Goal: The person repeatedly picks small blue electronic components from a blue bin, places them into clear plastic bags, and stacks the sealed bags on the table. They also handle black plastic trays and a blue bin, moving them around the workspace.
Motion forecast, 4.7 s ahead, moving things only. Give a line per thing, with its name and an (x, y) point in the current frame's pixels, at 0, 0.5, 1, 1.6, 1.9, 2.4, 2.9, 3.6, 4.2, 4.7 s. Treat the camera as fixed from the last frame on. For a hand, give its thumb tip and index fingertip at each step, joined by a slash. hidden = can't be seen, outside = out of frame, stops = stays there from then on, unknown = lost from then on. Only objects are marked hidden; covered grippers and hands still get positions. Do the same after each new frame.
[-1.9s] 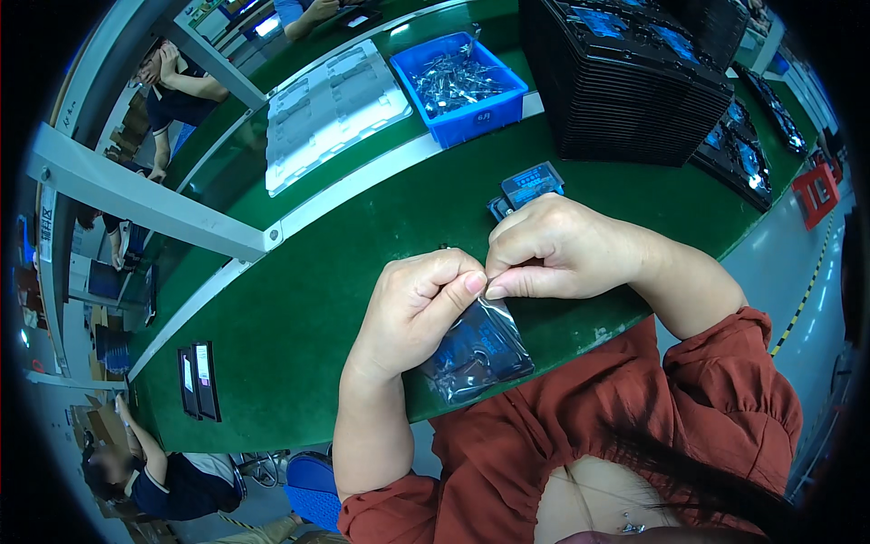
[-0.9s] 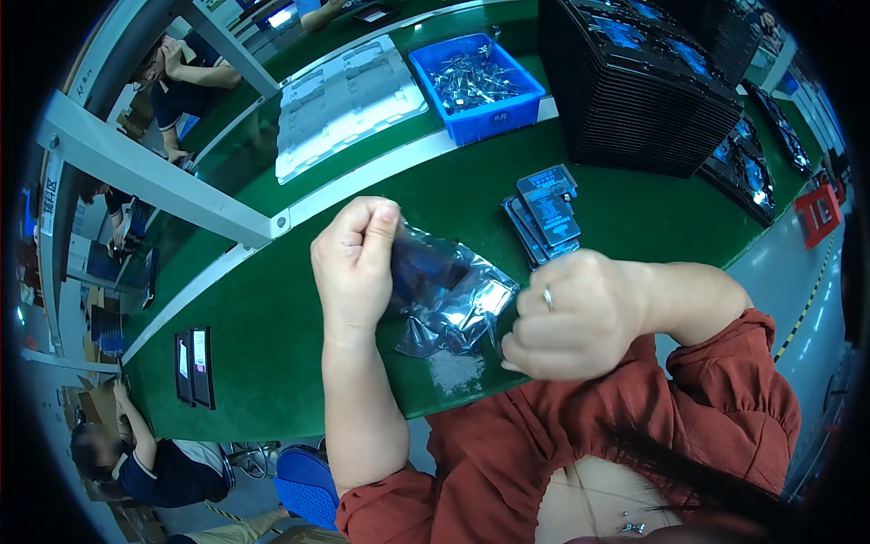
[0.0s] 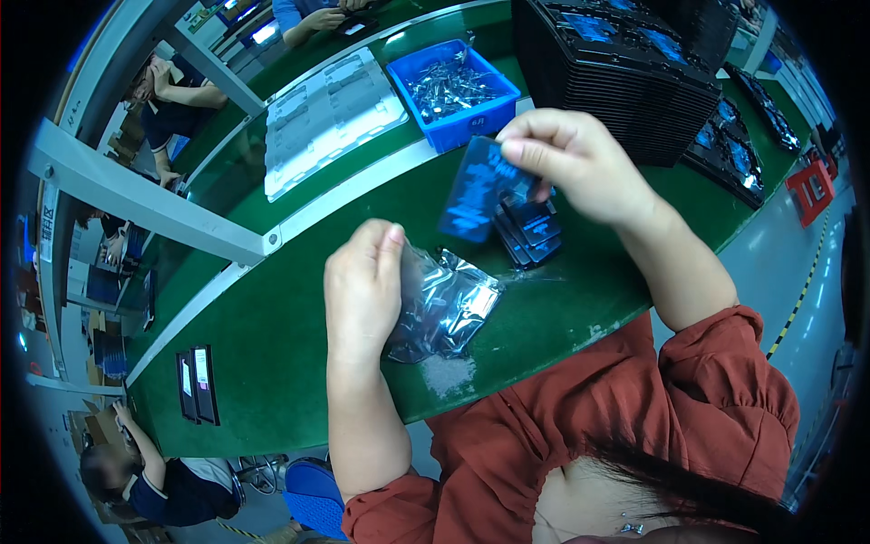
silver anti-static bag: (438, 305) (451, 315) (445, 317) (426, 313) (420, 307) (420, 307) (418, 308) (416, 309) (431, 305) (437, 305)
black plastic tray: (625, 30) (625, 30) (625, 30) (625, 30) (617, 31) (612, 20) (738, 62) (716, 128) (743, 118) (743, 118)
black and blue circuit board: (478, 188) (511, 193) (523, 215) (523, 215) (523, 215) (523, 215) (523, 215) (523, 215) (523, 215) (513, 234)
left hand: (395, 230)/(396, 243) (429, 260)/(417, 258) (461, 330)/(406, 267) (424, 290)/(404, 277) (418, 282)/(401, 272) (420, 280)/(405, 273) (419, 281)/(404, 273) (416, 283)/(402, 275) (429, 281)/(414, 267) (431, 283)/(416, 266)
right hand: (503, 151)/(498, 161) (514, 219)/(499, 169) (533, 250)/(508, 170) (687, 65)/(687, 70) (669, 53)/(676, 37) (670, 22)/(667, 11) (778, 109)/(775, 97) (747, 174)/(750, 157) (723, 160)/(719, 147) (536, 258)/(494, 200)

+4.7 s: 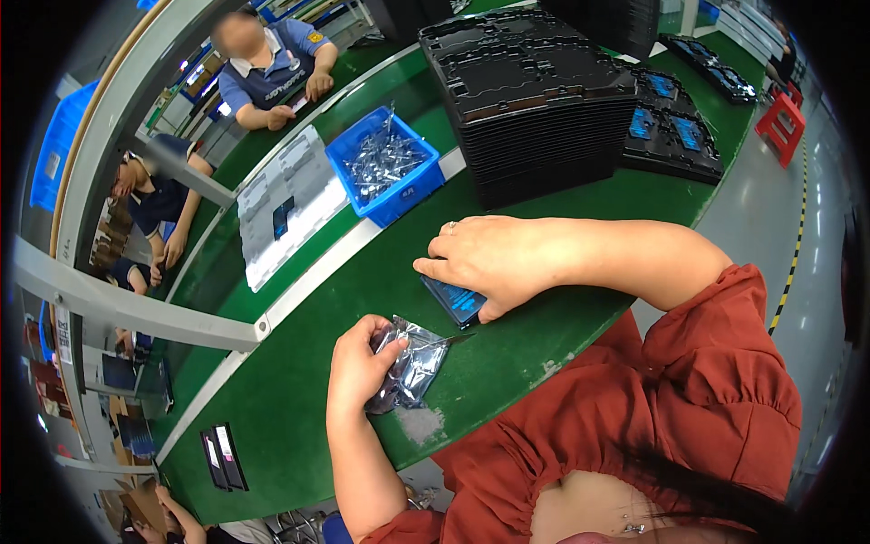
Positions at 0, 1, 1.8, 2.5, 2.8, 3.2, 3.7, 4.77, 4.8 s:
black plastic tray: (523, 57) (523, 57) (523, 57) (523, 57) (517, 44) (602, 7) (655, 101) stops
black and blue circuit board: (457, 292) (553, 41) (480, 16) (455, 39) (450, 36) outside (622, 68) stops
right hand: (483, 309)/(433, 266) (576, 82)/(515, 17) (495, 42)/(449, 6) (588, 56)/(589, 36) (573, 20)/(563, 9) (675, 28)/(659, 12) (703, 113)/(701, 98) (490, 307)/(436, 261) (490, 310)/(434, 262)

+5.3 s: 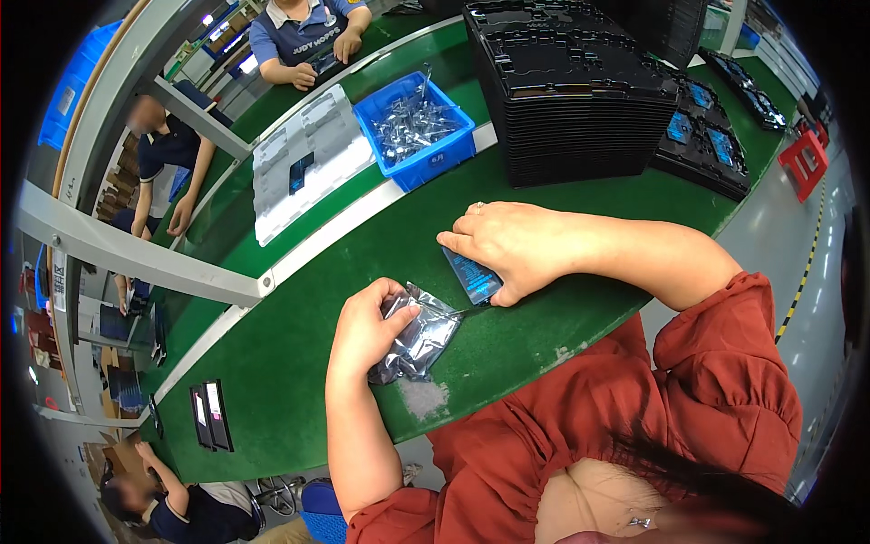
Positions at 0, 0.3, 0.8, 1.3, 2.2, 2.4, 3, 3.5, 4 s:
black plastic tray: (567, 49) (567, 49) (567, 49) (567, 49) (567, 49) (567, 49) (567, 49) (567, 31) (617, 6)
black and blue circuit boards: (474, 272) (498, 146) (575, 20) (612, 33) outside outside (504, 21) (496, 15) outside
right hand: (498, 292)/(451, 233) (519, 186)/(456, 91) (590, 57)/outside (631, 72)/(580, 12) (584, 18)/outside (536, 23)/outside (620, 53)/(635, 44) (625, 40)/(623, 14) (688, 28)/(680, 12)

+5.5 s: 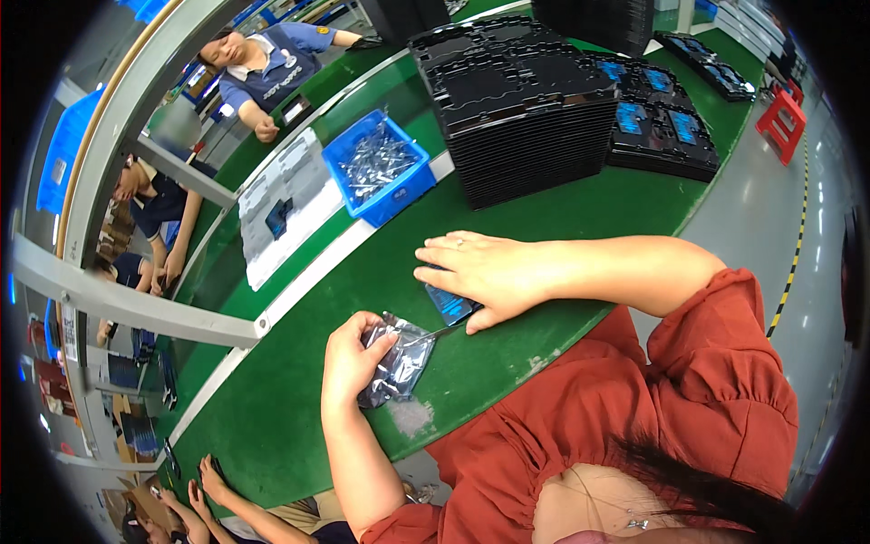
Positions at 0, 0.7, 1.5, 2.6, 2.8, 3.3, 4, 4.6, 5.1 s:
black and blue circuit boards: (453, 301) (452, 259) (465, 301) (522, 34) (503, 18) (448, 47) stops
right hand: (469, 314)/(423, 266) (478, 278)/(421, 217) (487, 310)/(427, 272) (545, 72)/(483, 22) (522, 48)/(471, 7) (460, 51)/(423, 16) (507, 25)/(507, 9) (577, 47)/(564, 32) (570, 59)/(578, 50)

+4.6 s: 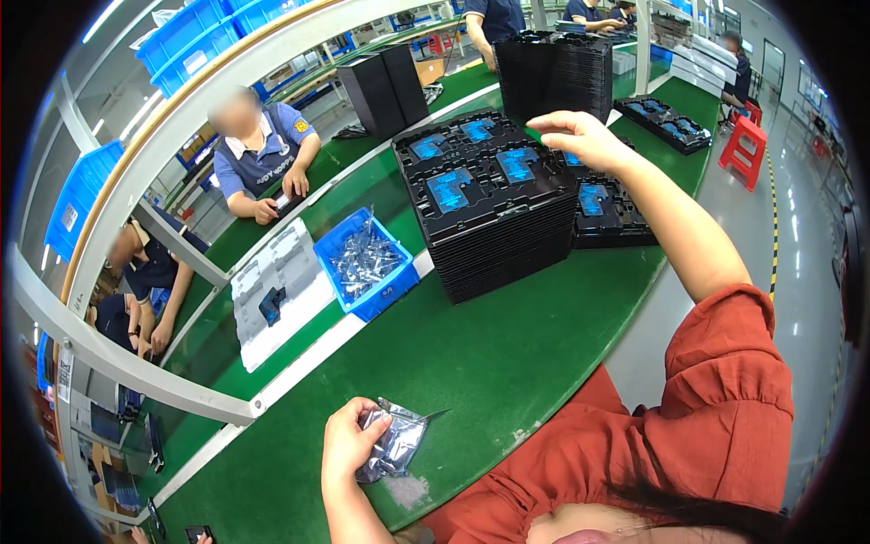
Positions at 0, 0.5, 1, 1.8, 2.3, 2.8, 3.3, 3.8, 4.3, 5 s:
silver anti-static bag: (393, 439) (390, 439) (390, 438) (390, 438) (389, 436) (397, 431) (391, 419) (331, 477) hidden hidden
blue plastic bin: (364, 264) (364, 264) (364, 264) (364, 264) (364, 264) (364, 264) (364, 264) (364, 264) (368, 283) (369, 416)
black plastic tray: (476, 163) (474, 161) (475, 156) (620, 146) (602, 175) (603, 189) stops
black and blue circuit boards: (428, 147) (426, 147) (422, 145) (577, 121) (568, 149) (573, 155) (573, 155) hidden hidden hidden
right hand: (543, 141)/(531, 125) (538, 152)/(545, 141) (537, 133)/(535, 118) (674, 161)/(666, 143) (661, 194)/(654, 178) (653, 200)/(647, 183) (465, 473)/(455, 465) (381, 322)/(353, 304) (393, 310)/(374, 308) (433, 442)/(412, 449)

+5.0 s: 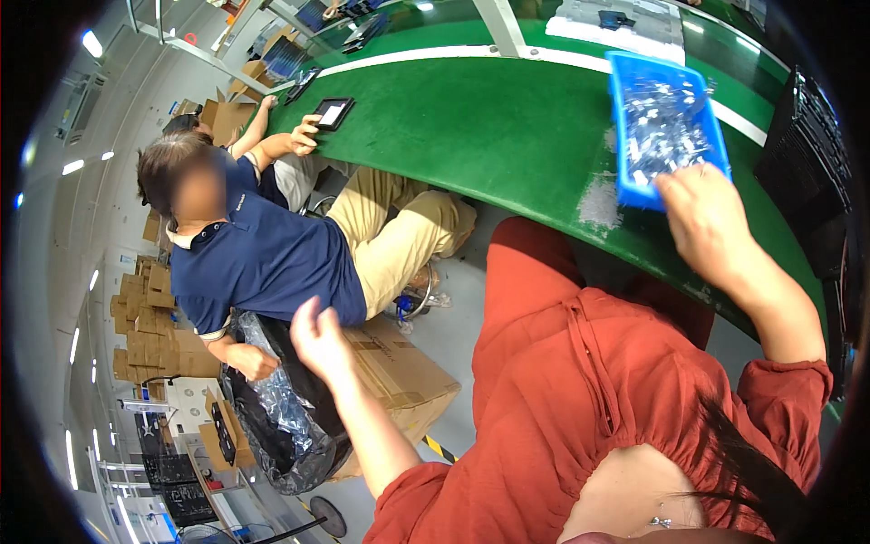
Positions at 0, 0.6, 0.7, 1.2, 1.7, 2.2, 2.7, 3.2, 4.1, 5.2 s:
blue plastic bin: (666, 131) (613, 227) (596, 236) (281, 383) (267, 396) (251, 414) (253, 420) (551, 186) (735, 82) (731, 77)
left hand: (327, 311)/(313, 300) (571, 275)/(579, 249) (552, 288)/(559, 261) (258, 432)/(268, 405) (285, 421)/(253, 412) (273, 432)/(243, 433) (247, 449)/(251, 435) (461, 211)/(490, 179) (697, 59)/(696, 66) (646, 150)/(654, 135)
right hand: (676, 206)/(662, 187) (629, 342)/(627, 324) (624, 352)/(613, 333) (625, 340)/(609, 324) (629, 305)/(610, 289) (627, 299)/(608, 287) (628, 311)/(612, 300) (630, 334)/(626, 319) (654, 298)/(639, 263) (655, 290)/(647, 234)

